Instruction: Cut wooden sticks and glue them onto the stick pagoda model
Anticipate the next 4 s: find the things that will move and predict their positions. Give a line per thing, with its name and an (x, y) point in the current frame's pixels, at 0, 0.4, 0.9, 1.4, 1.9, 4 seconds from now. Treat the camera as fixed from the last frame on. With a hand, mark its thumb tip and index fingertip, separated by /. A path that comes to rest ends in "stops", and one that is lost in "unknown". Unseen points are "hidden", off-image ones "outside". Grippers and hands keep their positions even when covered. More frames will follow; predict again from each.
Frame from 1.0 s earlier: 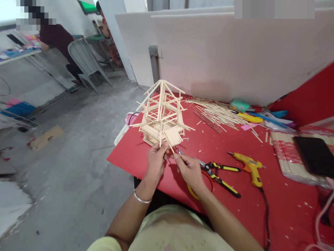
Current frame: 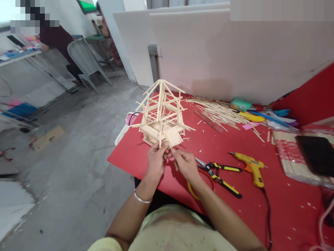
black and yellow cutting snips: (216, 174) (216, 174) (216, 174) (216, 174) (216, 174) (220, 182)
right hand: (173, 149)/(169, 158) (172, 149)/(170, 159) (172, 149)/(169, 159) (172, 148)/(169, 158) (172, 149)/(169, 158) (227, 201)/(221, 178)

